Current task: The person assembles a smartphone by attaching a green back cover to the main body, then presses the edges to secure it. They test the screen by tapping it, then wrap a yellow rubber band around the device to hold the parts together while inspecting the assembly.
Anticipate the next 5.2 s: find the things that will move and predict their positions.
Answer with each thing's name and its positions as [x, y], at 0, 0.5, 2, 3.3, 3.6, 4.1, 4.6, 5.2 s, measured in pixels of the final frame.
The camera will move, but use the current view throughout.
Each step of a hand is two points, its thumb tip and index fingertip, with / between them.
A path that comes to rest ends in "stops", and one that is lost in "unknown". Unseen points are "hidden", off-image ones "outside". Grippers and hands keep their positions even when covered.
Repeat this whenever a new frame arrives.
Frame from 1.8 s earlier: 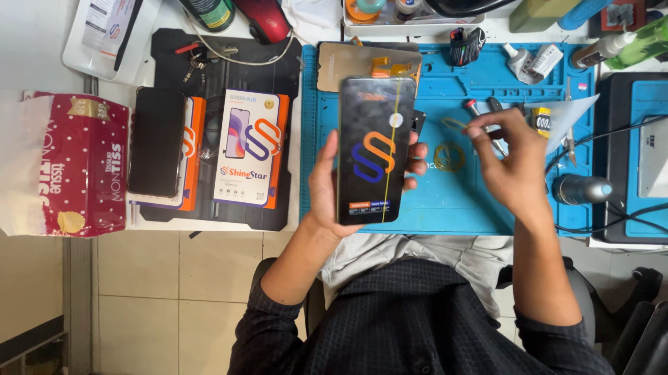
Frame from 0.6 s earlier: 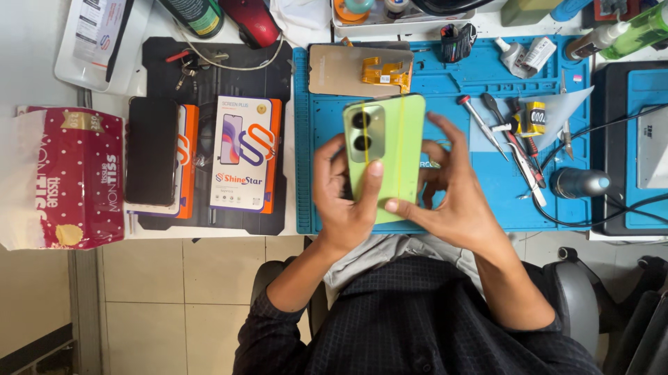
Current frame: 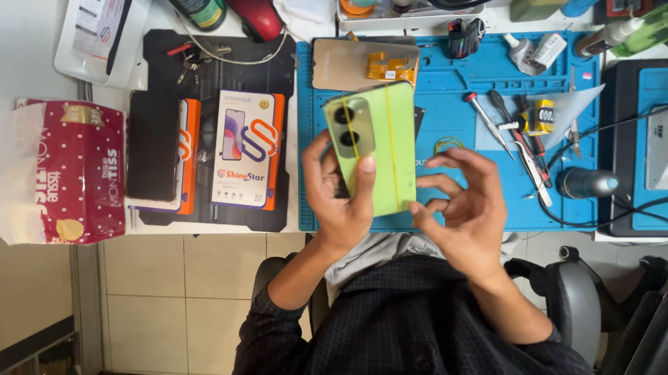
green smartphone with logo screen film: [373, 152] [359, 143] [403, 146] [409, 191] [400, 197] [399, 197] [398, 201] [374, 194]
yellow rubber band: [351, 133] [338, 126] [386, 144] [398, 190] hidden hidden hidden [353, 190]
yellow rubber band: hidden hidden [446, 154] [505, 110] [494, 119] [494, 149] [411, 201] [447, 160]
left hand: [368, 161]/[339, 129] [353, 148]/[326, 118] [360, 144]/[413, 111] [390, 170]/[439, 169] [397, 173]/[424, 184] [395, 167]/[406, 198] [395, 188]/[404, 193] [329, 150]/[403, 152]
right hand: [408, 207]/[445, 148] [396, 209]/[413, 179] [457, 151]/[460, 145] [515, 126]/[520, 97] [498, 130]/[499, 103] [505, 144]/[514, 56] [429, 209]/[414, 94] [487, 164]/[512, 52]

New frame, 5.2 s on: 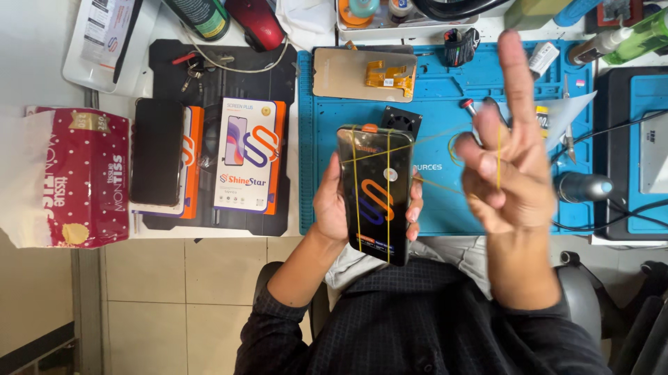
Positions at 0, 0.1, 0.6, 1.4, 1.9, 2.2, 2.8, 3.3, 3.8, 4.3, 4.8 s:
green smartphone with logo screen film: [376, 195] [375, 193] [382, 197] [373, 217] [363, 226] [369, 224] [357, 178] [369, 153] [390, 163] [406, 191] [396, 191]
yellow rubber band: [356, 191] [356, 191] hidden hidden hidden hidden [342, 174] [354, 153] [372, 159] hidden hidden
yellow rubber band: [449, 161] [442, 150] [449, 177] [394, 202] [399, 212] [404, 212] [367, 139] [367, 117] [399, 121] [435, 164] [405, 146]
yellow rubber band: hidden hidden hidden hidden hidden hidden hidden [461, 156] [507, 120] [444, 163] [410, 195]
left hand: [332, 151]/[405, 154] [325, 161]/[407, 158] [338, 212]/[410, 164] [375, 196]/[386, 192] [374, 191]/[389, 234] [378, 194]/[395, 235] [328, 141]/[385, 155] [326, 129]/[389, 115] [356, 138]/[417, 147] [390, 179]/[409, 149] [389, 179]/[390, 138]
right hand: [488, 166]/[512, 56] [507, 146]/[501, 57] [424, 180]/[586, 104] [409, 190]/[401, 179] [421, 234]/[373, 186] [428, 235]/[396, 183] [463, 161]/[465, 153] [465, 159]/[472, 154] [534, 121]/[529, 124] [447, 175]/[460, 72] [447, 178]/[409, 97]

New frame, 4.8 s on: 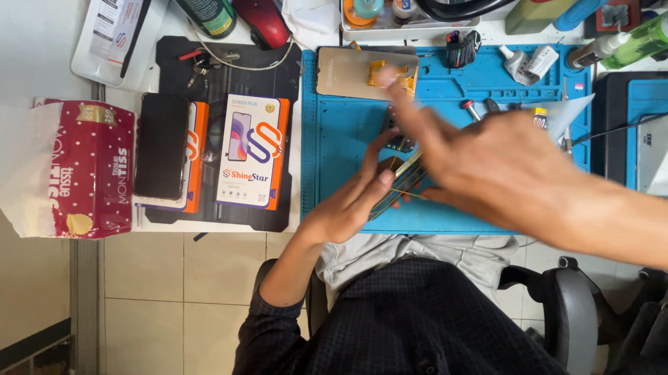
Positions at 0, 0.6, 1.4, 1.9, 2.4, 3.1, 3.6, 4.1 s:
green smartphone with logo screen film: [397, 187] [370, 153] [417, 180] [397, 188] [395, 171] [398, 163] [407, 166] [419, 159]
yellow rubber band: hidden [351, 152] hidden hidden [393, 161] [396, 145] [404, 147] hidden
yellow rubber band: [406, 143] [363, 116] [413, 161] [442, 187] [447, 176] [455, 161] [463, 161] [472, 156]
yellow rubber band: [409, 191] [425, 188] [414, 172] [411, 184] [408, 172] [409, 161] [418, 166] [425, 156]
left hand: [389, 174]/[392, 136] [329, 142]/[399, 130] [392, 190]/[405, 153] [413, 165]/[413, 173] [402, 130]/[405, 159] [404, 114]/[422, 140] [432, 132]/[432, 125] [415, 200]/[416, 116]
right hand: [447, 175]/[409, 93] [509, 195]/[552, 88] [427, 178]/[421, 148] [430, 164]/[416, 158] [427, 207]/[418, 132] [432, 199]/[417, 121] [433, 196]/[430, 120] [433, 192]/[447, 114]

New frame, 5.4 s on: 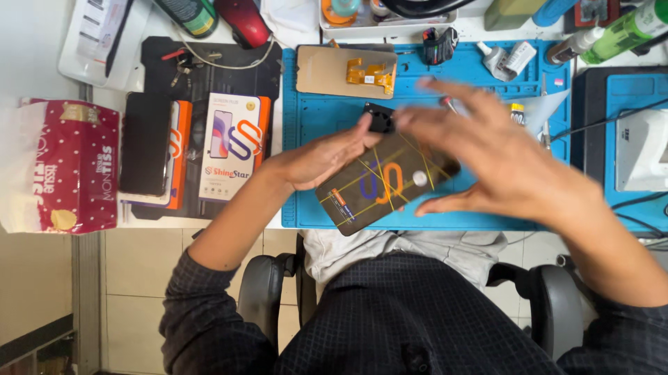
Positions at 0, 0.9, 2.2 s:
green smartphone with logo screen film: [384, 181] [351, 145] [388, 177]
yellow rubber band: [384, 181] [351, 147] hidden
yellow rubber band: hidden [444, 157] [408, 176]
left hand: [360, 116]/[404, 146] [309, 130]/[360, 113] [382, 173]/[399, 146]
right hand: [424, 213]/[409, 124] [458, 168]/[456, 161] [408, 183]/[414, 100]

